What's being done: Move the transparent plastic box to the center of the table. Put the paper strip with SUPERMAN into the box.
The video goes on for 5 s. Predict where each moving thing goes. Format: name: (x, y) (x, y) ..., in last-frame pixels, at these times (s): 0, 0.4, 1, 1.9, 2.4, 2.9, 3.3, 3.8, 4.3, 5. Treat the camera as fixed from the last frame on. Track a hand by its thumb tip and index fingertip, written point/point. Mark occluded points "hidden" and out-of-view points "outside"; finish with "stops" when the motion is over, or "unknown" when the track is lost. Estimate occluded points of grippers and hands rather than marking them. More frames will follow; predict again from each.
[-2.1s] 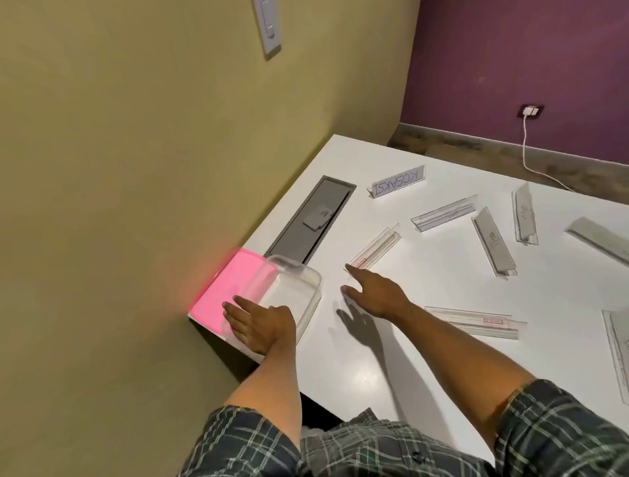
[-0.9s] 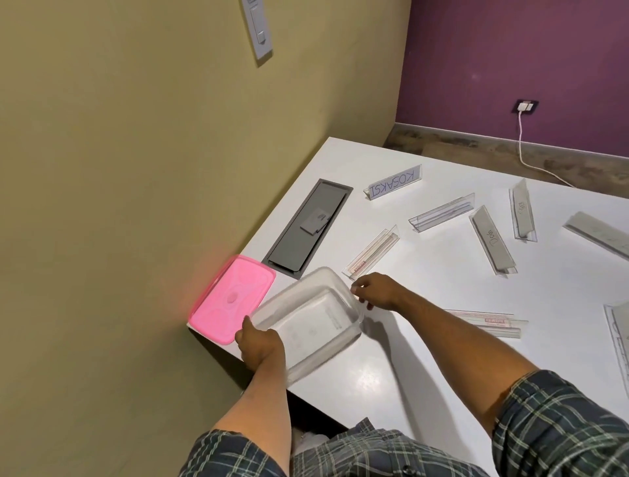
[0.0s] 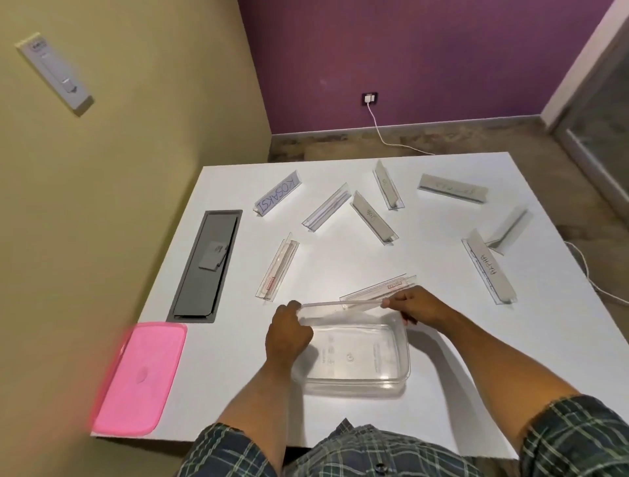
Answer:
transparent plastic box: (351, 346) (360, 349) (371, 361) stops
SUPERMAN paper strip in clear holder: (378, 290) (378, 290) (378, 290) (378, 290) (382, 290) (381, 282) (374, 263) (370, 295) (369, 310) (367, 338)
left hand: (299, 332)/(303, 309) (307, 330)/(312, 313) (312, 328)/(318, 329) (345, 288)/(345, 280) (347, 306)/(350, 300) (352, 287)/(352, 291) (340, 257)/(341, 260) (345, 283)/(340, 289) (348, 308)/(341, 317) (331, 341)/(329, 328)
right hand: (385, 305)/(388, 314) (393, 306)/(402, 318) (403, 312)/(401, 318) (419, 285)/(430, 272) (416, 286)/(413, 270) (419, 279)/(411, 279) (410, 254)/(407, 257) (405, 270)/(409, 284) (395, 319)/(396, 305) (396, 349)/(399, 328)

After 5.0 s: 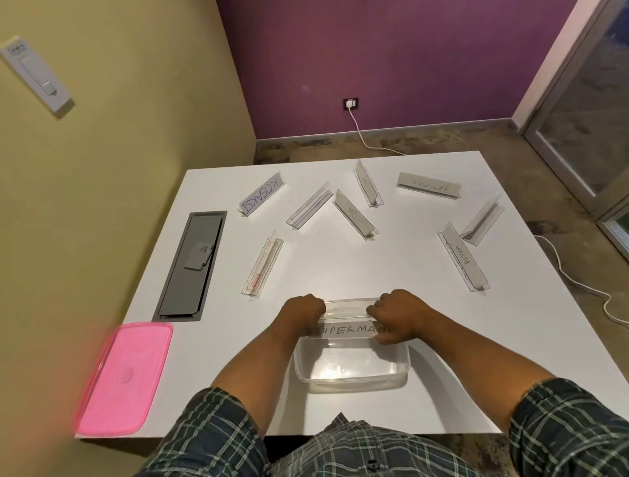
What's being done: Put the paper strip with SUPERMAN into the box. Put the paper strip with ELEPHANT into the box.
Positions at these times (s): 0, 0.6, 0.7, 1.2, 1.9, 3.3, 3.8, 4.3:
ELEPHANT paper strip in clear holder: (262, 266) (262, 266) (262, 266) (262, 266) (266, 258) (278, 268) (323, 279) (357, 317)
left hand: (314, 331)/(312, 319) (297, 321)/(306, 326) (295, 319)/(305, 325) (298, 317)/(305, 321) (267, 283)/(264, 283) (241, 277)/(246, 273) (280, 288)/(288, 289) (328, 307)/(314, 310)
right hand: (376, 336)/(379, 315) (372, 326)/(372, 318) (373, 325)/(372, 319) (378, 322)/(374, 319) (325, 266)/(333, 268) (309, 260)/(300, 228) (349, 286)/(349, 258) (389, 328)/(397, 305)

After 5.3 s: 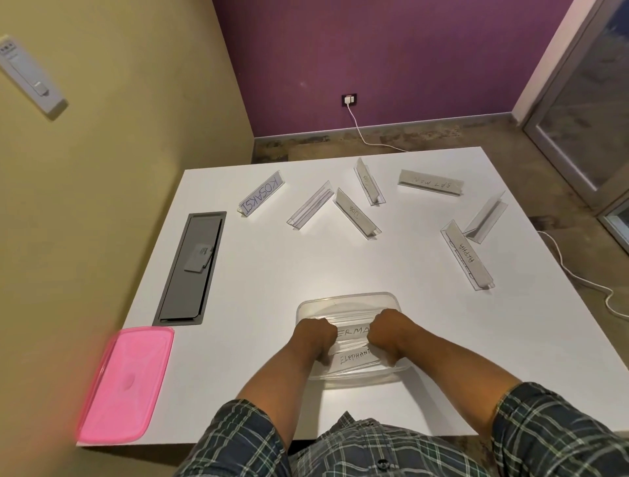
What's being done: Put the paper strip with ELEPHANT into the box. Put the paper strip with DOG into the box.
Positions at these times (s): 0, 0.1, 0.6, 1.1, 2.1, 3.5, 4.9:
DOG paper strip in clear holder: (357, 213) (357, 213) (357, 213) (357, 213) (355, 212) (348, 264) (344, 333)
left hand: (326, 364)/(322, 345) (326, 364)/(323, 344) (325, 366)/(324, 342) (346, 279)/(338, 291) (363, 245)/(356, 221) (319, 284)/(326, 275) (300, 319)/(309, 322)
right hand: (397, 358)/(391, 345) (396, 356)/(390, 346) (394, 361)/(386, 346) (359, 280)/(375, 282) (375, 225)/(373, 230) (374, 268)/(372, 221) (385, 316)/(374, 311)

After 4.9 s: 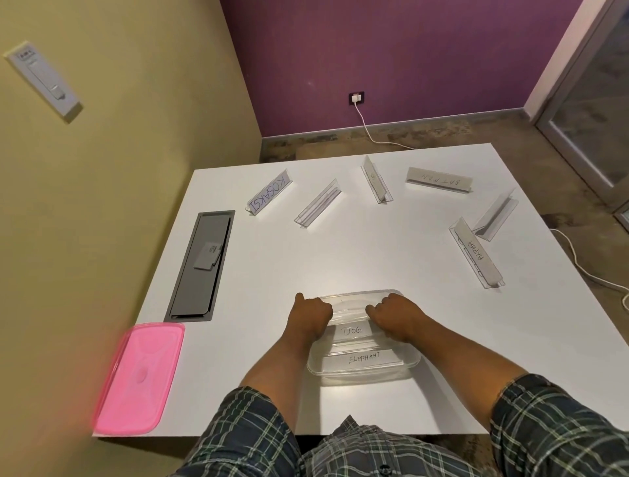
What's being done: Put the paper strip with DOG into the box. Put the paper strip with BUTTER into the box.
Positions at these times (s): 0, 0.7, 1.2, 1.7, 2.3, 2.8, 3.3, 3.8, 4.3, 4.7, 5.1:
BUTTER paper strip in clear holder: (317, 204) (317, 204) (317, 204) (317, 204) (318, 199) (336, 230) (353, 274) (357, 323) (360, 349) (360, 352) (361, 359)
left hand: (307, 316)/(316, 318) (327, 291)/(316, 300) (298, 247)/(299, 253) (296, 219)/(294, 214) (302, 214)/(306, 212) (302, 228)/(308, 226) (308, 274)/(320, 276) (339, 319)/(337, 318) (326, 352)/(330, 342) (330, 355)/(331, 343) (334, 359)/(331, 344)
right hand: (392, 313)/(381, 308) (364, 306)/(376, 304) (348, 233)/(355, 234) (322, 213)/(322, 200) (318, 224)/(317, 194) (368, 232)/(360, 205) (378, 276)/(377, 254) (384, 324)/(382, 301) (387, 355)/(389, 329) (395, 356)/(387, 332) (394, 353)/(388, 337)

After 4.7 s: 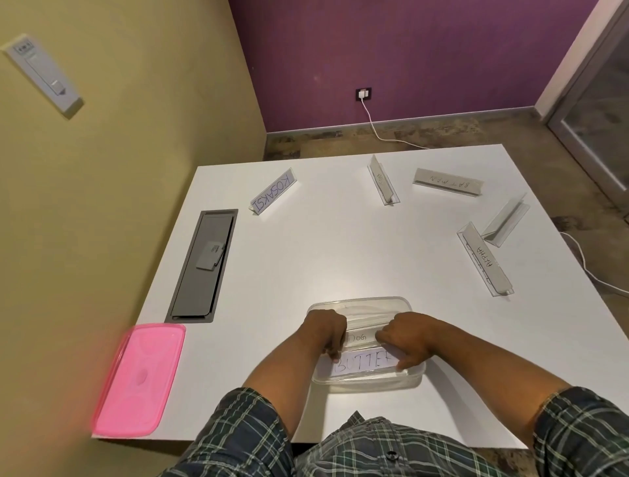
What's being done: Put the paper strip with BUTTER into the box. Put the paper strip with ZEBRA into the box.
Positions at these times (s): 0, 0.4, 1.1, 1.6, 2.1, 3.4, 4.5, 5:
ZEBRA / KOSAKSI paper strip in clear holder: (273, 192) (273, 192) (273, 192) (273, 192) (272, 188) (323, 251) (364, 318) (362, 331)
left hand: (333, 363)/(334, 350) (337, 367)/(334, 351) (305, 266)/(298, 269) (258, 221)/(261, 219) (257, 203)/(247, 197) (291, 250)/(293, 249) (337, 302)/(320, 311) (330, 336)/(327, 325)
right hand: (399, 365)/(391, 340) (398, 362)/(393, 345) (344, 256)/(341, 257) (311, 217)/(306, 201) (278, 209)/(275, 188) (371, 263)/(355, 240) (399, 327)/(389, 300) (393, 336)/(384, 311)

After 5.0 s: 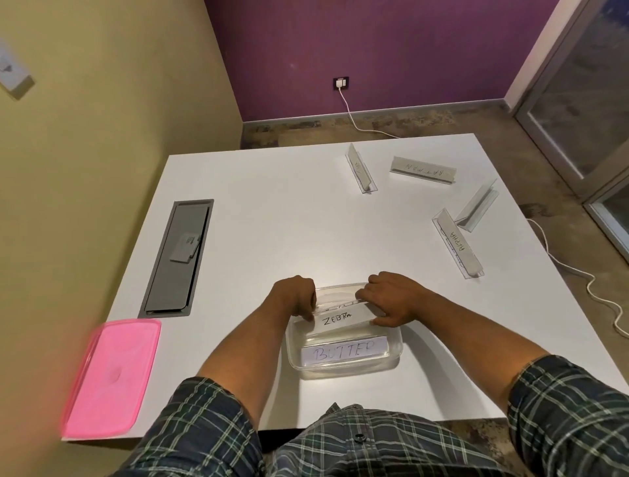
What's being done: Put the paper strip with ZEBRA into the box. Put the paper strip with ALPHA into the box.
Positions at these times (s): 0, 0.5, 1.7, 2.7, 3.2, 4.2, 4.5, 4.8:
ALPHA paper strip in clear holder: (458, 243) (458, 243) (450, 249) (423, 236) (367, 233) (340, 339) (342, 346) (342, 350)
left hand: (310, 323)/(307, 313) (311, 320)/(309, 310) (434, 282)/(431, 288) (429, 260)/(402, 253) (370, 249)/(370, 242) (322, 340)/(329, 327) (319, 351)/(324, 335) (312, 353)/(310, 339)
right hand: (372, 320)/(363, 297) (375, 307)/(367, 303) (481, 267)/(488, 261) (452, 262)/(449, 261) (384, 257)/(385, 263) (368, 351)/(347, 319) (371, 354)/(354, 326) (372, 353)/(360, 330)

